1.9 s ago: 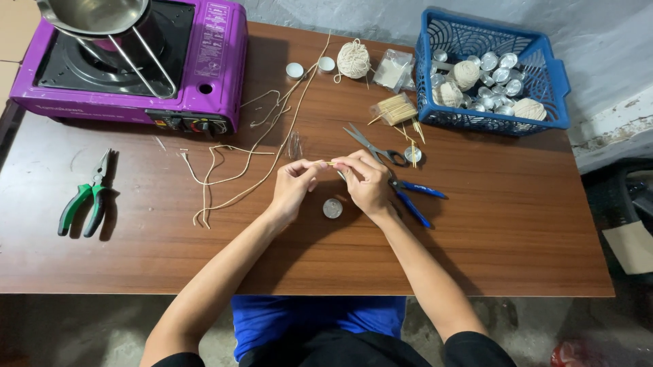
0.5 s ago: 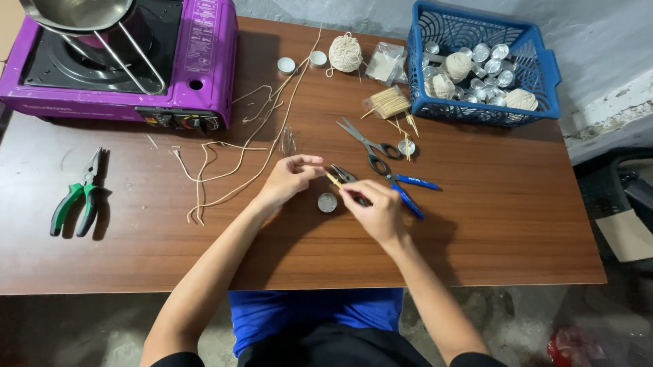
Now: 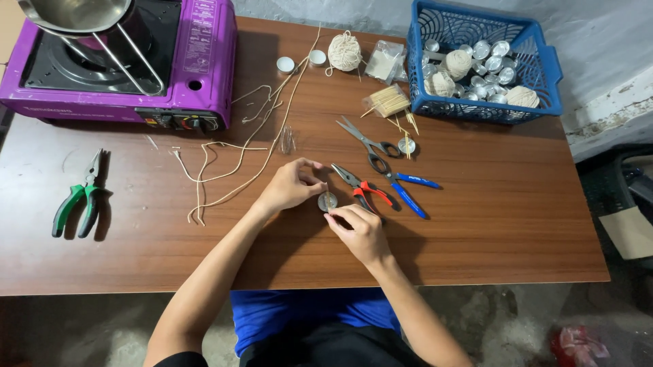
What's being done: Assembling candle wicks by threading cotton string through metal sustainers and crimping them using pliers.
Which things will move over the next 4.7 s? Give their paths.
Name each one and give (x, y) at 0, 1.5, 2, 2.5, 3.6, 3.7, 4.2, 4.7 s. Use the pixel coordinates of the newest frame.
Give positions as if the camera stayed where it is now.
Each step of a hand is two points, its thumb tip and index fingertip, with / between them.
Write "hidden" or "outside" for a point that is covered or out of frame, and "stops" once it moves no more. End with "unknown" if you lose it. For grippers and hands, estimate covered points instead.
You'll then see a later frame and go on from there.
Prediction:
small metal tealight cup: (328, 202) (328, 202) (329, 201) (331, 200) (438, 167) (437, 168) (420, 177) (419, 177)
bound toothpick wick holder: (328, 200) (328, 201) (329, 201) (329, 200) (437, 166) (436, 167) (419, 176) (418, 176)
blue-handled wire cutters: (405, 187) (405, 187) (405, 187) (405, 187) (409, 190) (406, 195) (390, 194) (395, 192)
red and black pliers: (361, 188) (361, 188) (361, 188) (361, 188) (359, 171) (357, 170) (339, 164) (356, 185)
black-handled scissors: (368, 144) (368, 144) (368, 144) (368, 144) (368, 144) (369, 144) (362, 143) (348, 130)
left hand: (324, 188)/(322, 170) (316, 196)/(319, 172) (320, 214)/(319, 176) (321, 214)/(319, 178) (395, 204)/(394, 189) (392, 205)/(389, 192) (373, 200)/(372, 190) (374, 201)/(378, 182)
right hand: (329, 214)/(330, 214) (347, 221)/(347, 194) (334, 217)/(336, 192) (334, 213)/(337, 195) (438, 181)/(442, 163) (437, 181)/(441, 163) (419, 191)/(422, 172) (420, 192)/(421, 169)

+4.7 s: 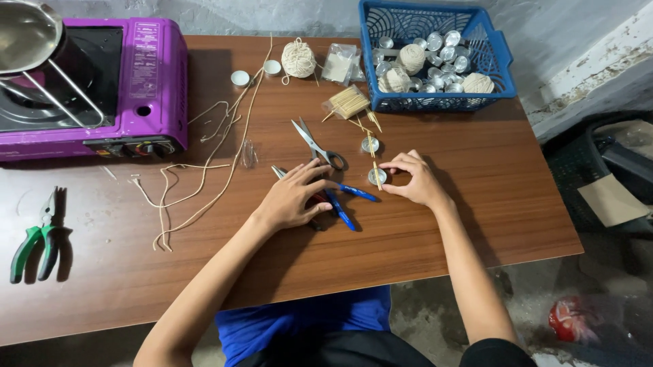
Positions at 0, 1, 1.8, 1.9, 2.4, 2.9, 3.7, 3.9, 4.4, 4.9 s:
blue-handled wire cutters: (343, 198) (323, 206) (323, 206) (323, 206) (323, 206) (323, 206) (323, 206) (323, 206) (323, 195) (332, 196)
red and black pliers: (305, 195) (290, 193) stops
thin wire bundle: (249, 154) (242, 150) (278, 147) (280, 146) (282, 150) (295, 138) (272, 162) (266, 162) (253, 155) (262, 157)
left hand: (334, 206)/(337, 187) (246, 148)/(239, 142) (277, 160)/(270, 149) (279, 159)/(272, 148) (278, 158)/(271, 153) (279, 164)/(275, 161) (279, 160)/(276, 151) (270, 154)/(265, 147) (256, 145)/(251, 139) (266, 149)/(260, 144)
right hand: (383, 190)/(381, 168) (288, 170)/(288, 151) (279, 154)/(283, 145) (280, 153)/(284, 146) (283, 152)/(286, 150) (295, 142)/(298, 143) (275, 170)/(274, 156) (279, 173)/(286, 147) (340, 207)/(347, 196) (337, 216)/(347, 204)

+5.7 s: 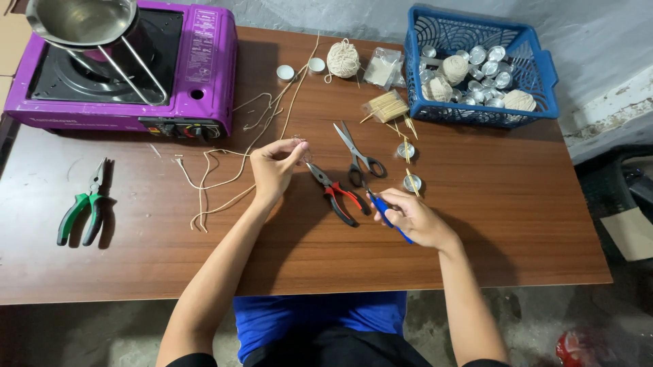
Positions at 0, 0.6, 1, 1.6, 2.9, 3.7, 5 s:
blue-handled wire cutters: (384, 210) (367, 195) (386, 197) (365, 193) (355, 185) (352, 187) (366, 171)
thin wire bundle: (305, 153) (304, 152) (305, 153) (312, 158) (320, 166) (316, 165) (301, 145)
left hand: (310, 142)/(305, 140) (307, 142)/(303, 138) (307, 142)/(303, 139) (318, 150)/(313, 144) (323, 159)/(321, 153) (321, 158)/(318, 151) (322, 163)/(325, 157)
right hand: (383, 210)/(374, 215) (353, 192)/(345, 197) (384, 211)/(367, 191) (368, 206)/(370, 192) (350, 192)/(360, 192) (349, 191)/(361, 200) (358, 174)/(375, 176)

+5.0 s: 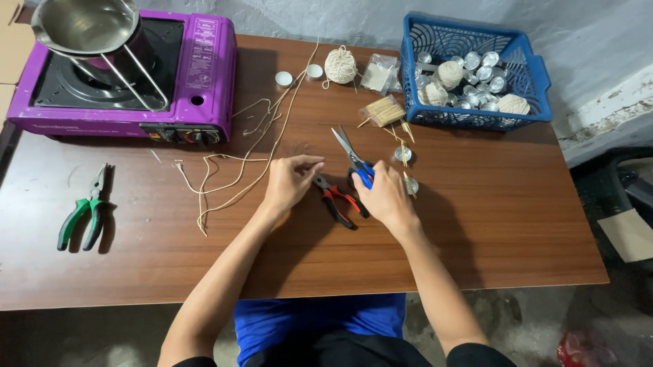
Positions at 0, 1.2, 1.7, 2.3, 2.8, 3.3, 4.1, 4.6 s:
blue-handled wire cutters: (364, 174) (376, 194) (376, 203) stops
pair of wooden toothpicks: hidden hidden hidden hidden (353, 125) (336, 149) (328, 154) (327, 155)
right hand: (357, 177)/(373, 179) (361, 199)/(381, 183) (364, 131)/(360, 125) (372, 121)/(375, 118) (360, 121)/(366, 122) (330, 150)/(330, 148) (328, 162)/(330, 157) (325, 165)/(326, 158)

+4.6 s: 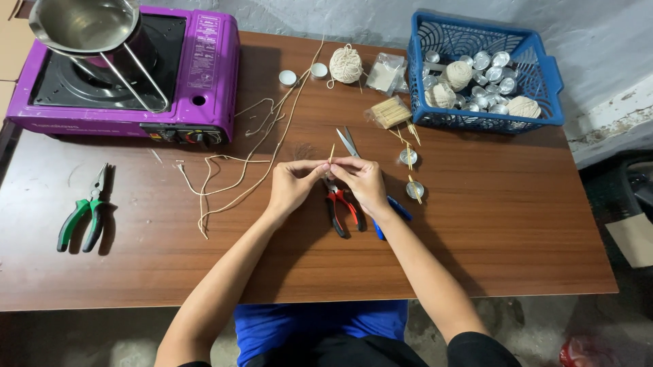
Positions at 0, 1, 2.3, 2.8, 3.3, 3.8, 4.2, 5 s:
left hand: (330, 168)/(331, 160) (319, 161)/(318, 155) (329, 162)/(324, 154) (323, 159)/(321, 150) (333, 167)/(330, 160) stops

